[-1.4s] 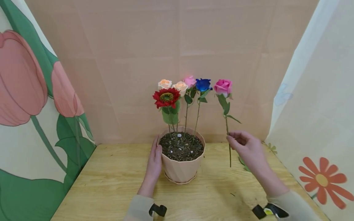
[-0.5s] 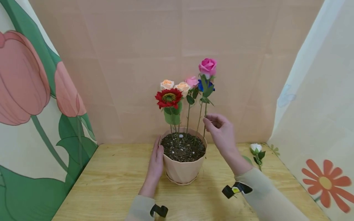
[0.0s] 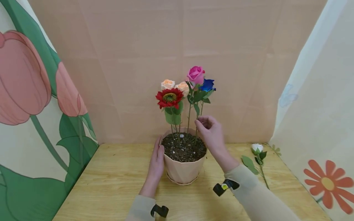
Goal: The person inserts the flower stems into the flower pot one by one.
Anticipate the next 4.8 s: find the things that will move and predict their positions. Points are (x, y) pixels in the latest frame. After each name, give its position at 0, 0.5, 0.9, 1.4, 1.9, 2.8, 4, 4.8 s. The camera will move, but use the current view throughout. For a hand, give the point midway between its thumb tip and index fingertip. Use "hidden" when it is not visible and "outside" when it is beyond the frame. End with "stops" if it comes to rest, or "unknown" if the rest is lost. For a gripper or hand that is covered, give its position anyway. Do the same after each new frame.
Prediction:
magenta rose: (196, 99) (191, 105) (189, 105) (182, 111) stops
right hand: (203, 120) (199, 126) (197, 126) (194, 131) (193, 133) (200, 132) (273, 161) (275, 181)

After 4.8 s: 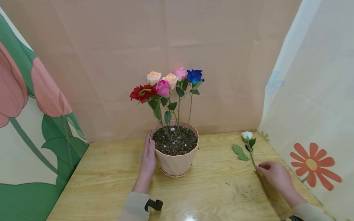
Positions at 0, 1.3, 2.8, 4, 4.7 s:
white rose: (252, 158) (250, 152) (241, 109) (206, 91) (192, 101)
right hand: (264, 168) (263, 165) (244, 131) (207, 117) (197, 122)

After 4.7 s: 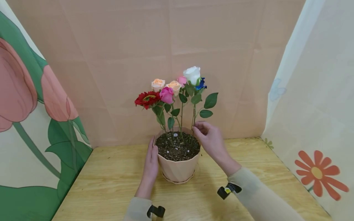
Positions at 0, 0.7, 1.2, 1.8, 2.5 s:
white rose: (195, 107) (193, 110) (193, 111) (188, 112) (192, 112)
right hand: (200, 127) (198, 130) (198, 132) stops

